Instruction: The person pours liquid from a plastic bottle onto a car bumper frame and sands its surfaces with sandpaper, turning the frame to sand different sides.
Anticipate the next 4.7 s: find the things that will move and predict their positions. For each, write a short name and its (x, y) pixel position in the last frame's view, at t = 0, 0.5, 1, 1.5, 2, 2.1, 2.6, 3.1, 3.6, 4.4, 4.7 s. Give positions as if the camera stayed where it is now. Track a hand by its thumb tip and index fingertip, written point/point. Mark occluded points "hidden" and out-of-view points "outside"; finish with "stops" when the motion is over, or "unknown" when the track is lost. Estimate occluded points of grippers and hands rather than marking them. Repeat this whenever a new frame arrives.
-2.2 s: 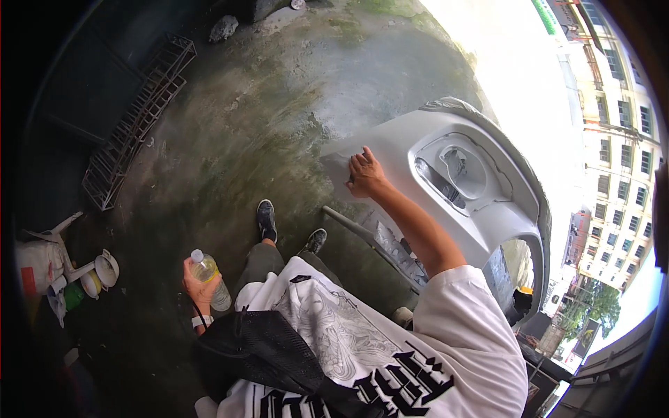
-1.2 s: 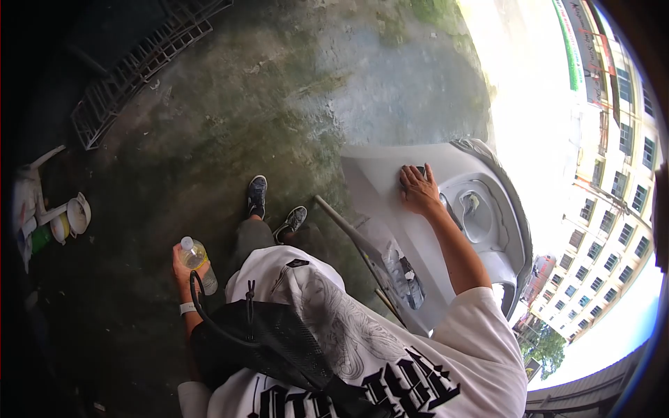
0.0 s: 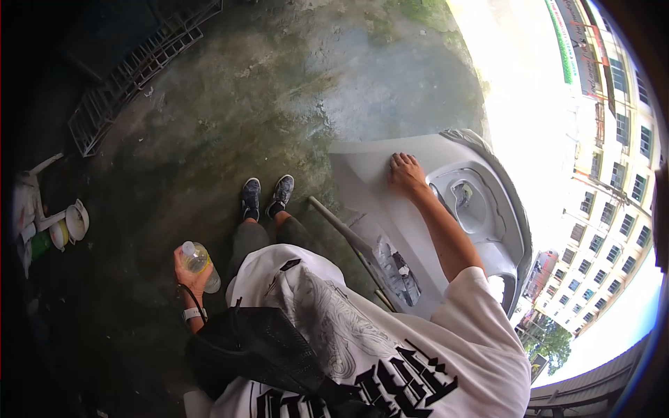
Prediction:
clear plastic bottle with yellow label: (201, 266) (199, 255) (201, 239) (389, 156) (439, 106) (431, 97) (422, 73) (417, 69) (373, 71) (206, 119) (205, 120)
dark gray sandpaper piece: (401, 162) (412, 158) (454, 155) (461, 158) (474, 157) (457, 157) (419, 156) (411, 153) (426, 142) (391, 149) (445, 153)
left hand: (208, 264)/(187, 246) (207, 254)/(186, 233) (210, 238)/(192, 215) (377, 162)/(387, 138) (458, 139)/(458, 139) (453, 130)/(454, 131) (444, 109)/(447, 113) (433, 108)/(438, 108) (360, 69)/(370, 58) (217, 120)/(212, 94) (214, 121)/(210, 95)
right hand: (386, 176)/(389, 160) (391, 171)/(401, 153) (439, 157)/(447, 147) (450, 162)/(456, 150) (459, 159)/(466, 151) (442, 164)/(450, 152) (411, 164)/(418, 151) (400, 159)/(410, 147) (409, 143)/(419, 140) (379, 159)/(387, 146) (425, 161)/(435, 148)

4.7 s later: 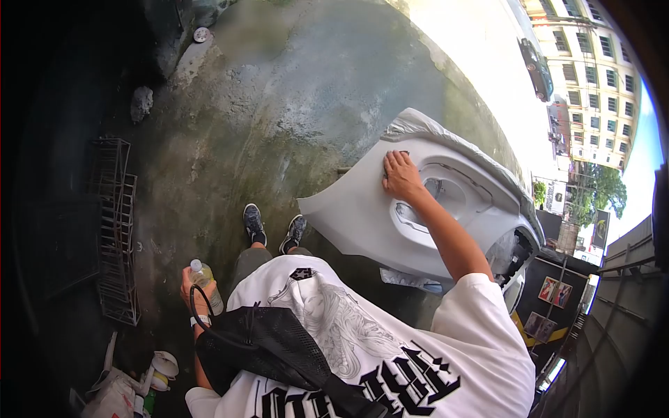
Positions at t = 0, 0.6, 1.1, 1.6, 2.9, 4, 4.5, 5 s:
clear plastic bottle with yellow label: (205, 286) (205, 276) (241, 246) (398, 285) (471, 331) (505, 298) (503, 308) (490, 312)
dark gray sandpaper piece: (395, 160) (387, 201) (422, 297) (402, 320) (470, 336) (478, 306) (491, 298) (495, 296)
left hand: (211, 281)/(191, 267) (214, 277)/(194, 259) (251, 247)/(239, 218) (402, 288)/(414, 259) (471, 334)/(481, 318) (491, 308)/(494, 302) (503, 310)/(507, 303) (490, 313)/(493, 300)
right hand: (381, 183)/(383, 159) (372, 225)/(377, 199) (417, 303)/(424, 287) (401, 324)/(406, 312) (460, 340)/(474, 335) (469, 306)/(483, 300) (488, 297)/(498, 294) (496, 295)/(495, 295)

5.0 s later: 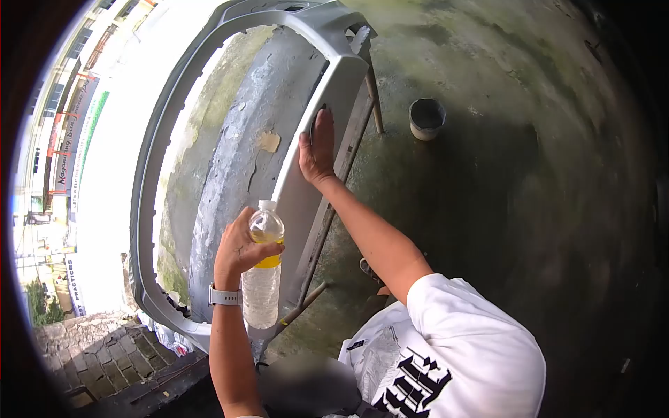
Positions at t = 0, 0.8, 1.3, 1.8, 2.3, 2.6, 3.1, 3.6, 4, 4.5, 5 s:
clear plastic bottle with yellow label: (263, 266) (280, 140) (298, 111) (311, 95) (315, 87) (312, 74) (308, 76) (283, 140) (275, 173) (263, 180) (249, 204)
dark gray sandpaper piece: (317, 121) (326, 99) (343, 77) (362, 66) (361, 66) (355, 60) (360, 61) (342, 93) (333, 158) (320, 140) (296, 183)
left hand: (279, 247)/(262, 221) (306, 123)/(301, 113) (319, 94)/(314, 90) (331, 81)/(325, 79) (333, 75)/(326, 74) (334, 65)/(322, 63) (333, 68)/(318, 63) (307, 135)/(297, 119) (298, 162)/(290, 144) (287, 166)/(282, 147) (271, 190)/(268, 166)
right hand: (298, 139)/(321, 114) (312, 113)/(333, 86) (332, 86)/(348, 68) (354, 66)/(363, 63) (352, 70)/(360, 62) (354, 71)/(353, 52) (353, 64)/(359, 53) (338, 94)/(348, 82) (323, 157)/(343, 139) (308, 150)/(325, 121) (284, 199)/(298, 162)

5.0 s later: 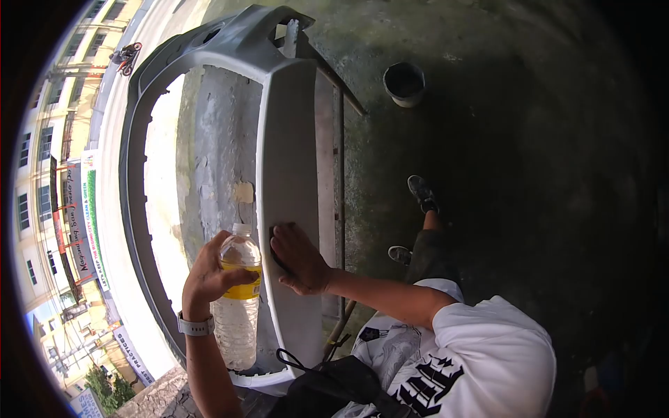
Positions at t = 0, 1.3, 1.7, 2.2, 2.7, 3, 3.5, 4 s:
clear plastic bottle with yellow label: (237, 297) (254, 349) (253, 350) (260, 380) (265, 390) (268, 392) (266, 397) (270, 407)
dark gray sandpaper piece: (277, 247) (292, 180) (300, 182) (306, 280) (313, 329) (300, 313) (282, 325) (288, 356)
left hand: (251, 279)/(242, 243) (269, 338)/(253, 304) (267, 342)/(255, 309) (271, 374)/(262, 342) (275, 385)/(266, 356) (280, 386)/(269, 359) (277, 391)/(266, 367) (281, 402)/(273, 379)
right hand: (272, 268)/(270, 224) (281, 201)/(291, 169) (292, 196)/(298, 170) (299, 286)/(309, 263) (306, 331)/(316, 309) (294, 331)/(302, 303) (276, 343)/(282, 317) (283, 369)/(289, 350)

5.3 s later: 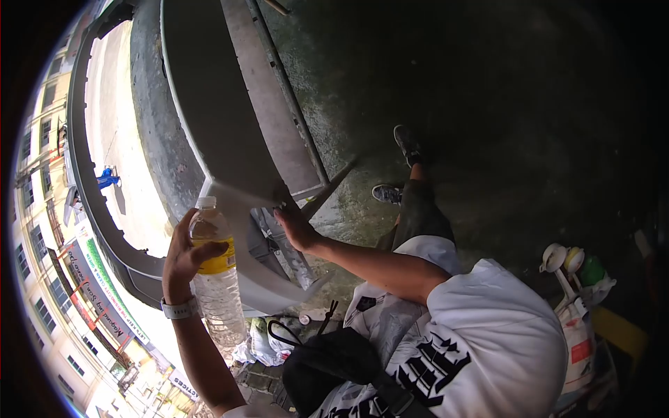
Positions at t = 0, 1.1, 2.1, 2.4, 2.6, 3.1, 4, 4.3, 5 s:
clear plastic bottle with yellow label: (216, 272) (210, 270) (210, 266) (211, 267) (212, 267) (210, 264) (167, 218) (156, 196) (119, 124)
dark gray sandpaper piece: (279, 198) (190, 133) (234, 107) (258, 149) (233, 92) (205, 74) (182, 88) (195, 100) (175, 54)
left hand: (220, 248)/(216, 214) (209, 245)/(209, 214) (208, 244)/(207, 211) (209, 245)/(210, 213) (207, 244)/(205, 210) (206, 243)/(207, 211) (168, 183)/(170, 160) (156, 157)/(159, 138) (132, 85)/(142, 83)
right hand: (271, 207)/(273, 180) (191, 164)/(186, 123) (228, 116)/(235, 98) (248, 153)/(255, 128) (227, 97)/(231, 91) (194, 88)/(201, 73) (176, 115)/(180, 78) (187, 123)/(190, 89) (165, 72)/(173, 45)

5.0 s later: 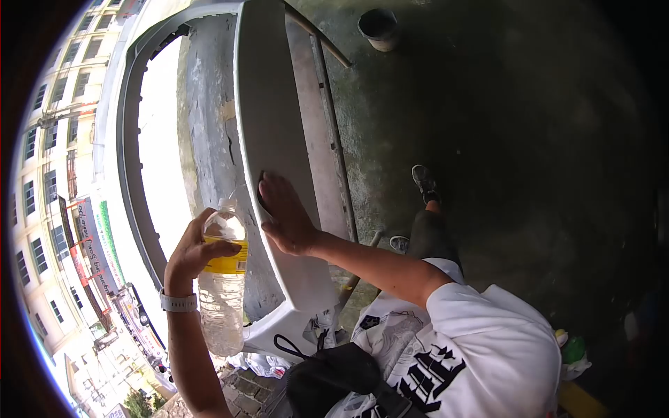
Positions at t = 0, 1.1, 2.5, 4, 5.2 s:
clear plastic bottle with yellow label: (223, 277) (208, 214) (188, 128) (193, 76) (293, 306)
dark gray sandpaper piece: (263, 194) (281, 152) (251, 65) (282, 11) (250, 38)
left hand: (234, 250)/(229, 215) (222, 181)/(216, 154) (206, 94)/(211, 86) (206, 55)/(206, 67) (278, 302)/(254, 298)
right hand: (257, 219)/(259, 176) (273, 165)/(280, 135) (241, 82)/(249, 51) (273, 9)/(278, 11) (264, 38)/(239, 39)

